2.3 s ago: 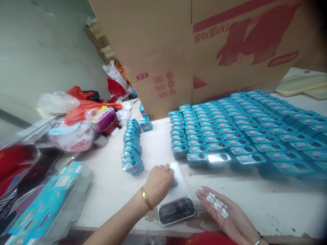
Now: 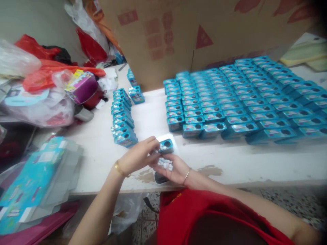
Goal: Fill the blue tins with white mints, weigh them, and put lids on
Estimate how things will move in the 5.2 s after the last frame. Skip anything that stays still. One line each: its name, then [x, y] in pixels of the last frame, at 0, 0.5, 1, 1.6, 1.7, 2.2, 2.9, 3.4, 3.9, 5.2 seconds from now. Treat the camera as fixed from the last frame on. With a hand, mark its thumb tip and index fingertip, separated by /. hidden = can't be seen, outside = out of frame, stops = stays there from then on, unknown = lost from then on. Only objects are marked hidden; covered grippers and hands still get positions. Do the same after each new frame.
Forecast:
handful of white mints: [166, 164] [182, 164] [192, 166] [175, 166] [174, 165] [196, 163] [191, 166] [188, 166] [206, 168] [210, 162]
blue mint tin: [164, 146] [164, 146] [164, 146] [164, 146] [164, 146] [164, 146] [164, 146] [168, 147] [168, 145] [217, 136]
left hand: [159, 154]/[159, 154] [141, 150]/[142, 147] [150, 151]/[151, 146] [160, 152]/[162, 153] [165, 157]/[169, 154] [151, 147]/[153, 143] [162, 149]/[163, 150] [174, 148]/[177, 146] [174, 149]/[175, 141] [138, 96]/[138, 94]
right hand: [161, 157]/[155, 156] [177, 157]/[173, 158] [187, 158]/[182, 158] [170, 158]/[165, 159] [169, 158]/[164, 158] [192, 157]/[187, 155] [186, 158]/[180, 157] [184, 158]/[179, 158] [201, 160]/[195, 160] [205, 156]/[201, 154]

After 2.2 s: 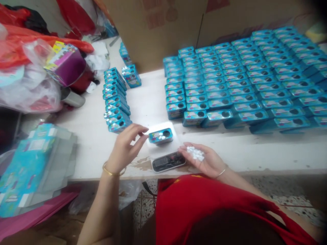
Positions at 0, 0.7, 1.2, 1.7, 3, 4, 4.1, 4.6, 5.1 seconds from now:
handful of white mints: [195, 153] [190, 156] [187, 156] [206, 158] [211, 152] [198, 178] [197, 183] [196, 196] [198, 171]
blue mint tin: [160, 137] [160, 137] [167, 137] [166, 134] [221, 125] stops
blue mint tin: [131, 76] [131, 76] [131, 76] [131, 76] [129, 77] [159, 135] stops
left hand: [147, 137]/[150, 133] [159, 139]/[161, 140] [173, 139]/[177, 136] [173, 139]/[175, 130] [133, 77]/[132, 75] [187, 183]/[189, 178] [189, 187]/[192, 182] [190, 190]/[193, 188] [192, 172]/[193, 173]
right hand: [191, 147]/[186, 144] [185, 148]/[179, 147] [183, 148]/[178, 147] [201, 150]/[195, 150] [206, 146]/[202, 144] [191, 165]/[186, 164] [186, 168]/[182, 168] [186, 178]/[182, 177] [187, 159]/[183, 158]

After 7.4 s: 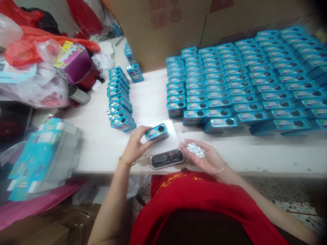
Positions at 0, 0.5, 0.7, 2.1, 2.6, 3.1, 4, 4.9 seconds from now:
handful of white mints: [196, 150] [196, 150] [196, 150] hidden [199, 140] [206, 154] [201, 155] [178, 150]
blue mint tin: [157, 133] [158, 69] stops
blue mint tin: [135, 73] [135, 73] [135, 73] [135, 73] [130, 73] [158, 129] stops
left hand: [157, 140]/[154, 130] [135, 133]/[136, 122] [137, 133]/[139, 124] [145, 67]/[144, 55] [134, 75]/[130, 70] [161, 132]/[157, 127] [137, 138]/[137, 132] [152, 131]/[156, 131]

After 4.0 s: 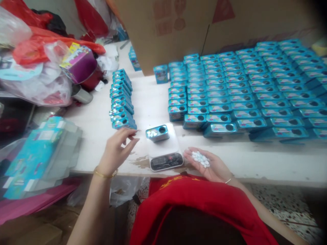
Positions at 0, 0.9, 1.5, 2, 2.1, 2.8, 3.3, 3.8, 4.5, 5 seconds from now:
handful of white mints: [201, 159] [178, 154] [180, 152] [183, 154] [182, 153] [191, 151] [202, 154] [201, 154] [193, 156] [201, 154]
blue mint tin: [157, 133] [157, 133] [157, 133] [157, 133] [157, 133] [157, 133] [157, 133] [157, 133] [157, 133] [151, 109]
left hand: [138, 140]/[138, 134] [152, 134]/[156, 134] [173, 153]/[177, 149] [174, 150]/[178, 150] [174, 149]/[178, 150] [154, 127]/[155, 123] [141, 131]/[140, 128] [164, 126]/[166, 124] [186, 154]/[189, 137] [152, 113]/[151, 106]
right hand: [197, 152]/[191, 149] [173, 147]/[167, 147] [175, 143]/[171, 141] [175, 142]/[171, 138] [175, 142]/[172, 138] [186, 142]/[179, 138] [198, 145]/[192, 141] [196, 144]/[190, 140] [186, 146]/[180, 143] [196, 145]/[192, 143]

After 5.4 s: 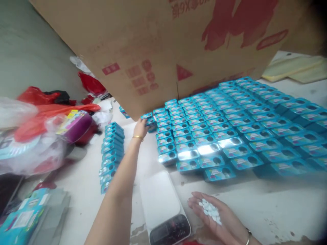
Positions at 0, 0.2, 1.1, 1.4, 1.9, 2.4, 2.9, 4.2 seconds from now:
handful of white mints: [211, 211] [209, 211] [210, 235] [212, 234] outside outside [203, 232] [210, 220]
blue mint tin: hidden hidden [143, 187] [160, 187] [151, 129] stops
left hand: [149, 126]/[148, 121] [147, 130]/[147, 125] [139, 209]/[137, 208] [163, 209]/[160, 197] [212, 244]/[211, 240] [207, 242]/[208, 240] [185, 236]/[188, 230] [132, 209]/[130, 198]
right hand: [200, 197]/[195, 195] [199, 197]/[195, 195] [199, 219]/[193, 216] [201, 217]/[193, 214] [199, 222]/[190, 220] [200, 223]/[193, 217] [192, 214]/[183, 212] [202, 204]/[194, 199]

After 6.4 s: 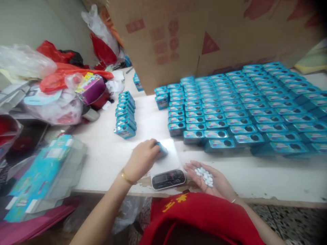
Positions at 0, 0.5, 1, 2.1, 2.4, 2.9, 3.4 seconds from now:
handful of white mints: [205, 176] [207, 177] [204, 176] [190, 173] [187, 169] [208, 170] [208, 175]
left hand: [161, 153]/[156, 154] [137, 151]/[135, 145] [139, 157]/[140, 152] [182, 173]/[185, 173] [171, 162]/[173, 161] [141, 150]/[141, 150] [142, 152]/[142, 152]
right hand: [199, 167]/[192, 162] [202, 167]/[195, 162] [199, 166]/[192, 162] [185, 163]/[177, 157] [183, 160]/[175, 155] [204, 161]/[197, 156] [205, 166]/[197, 161]

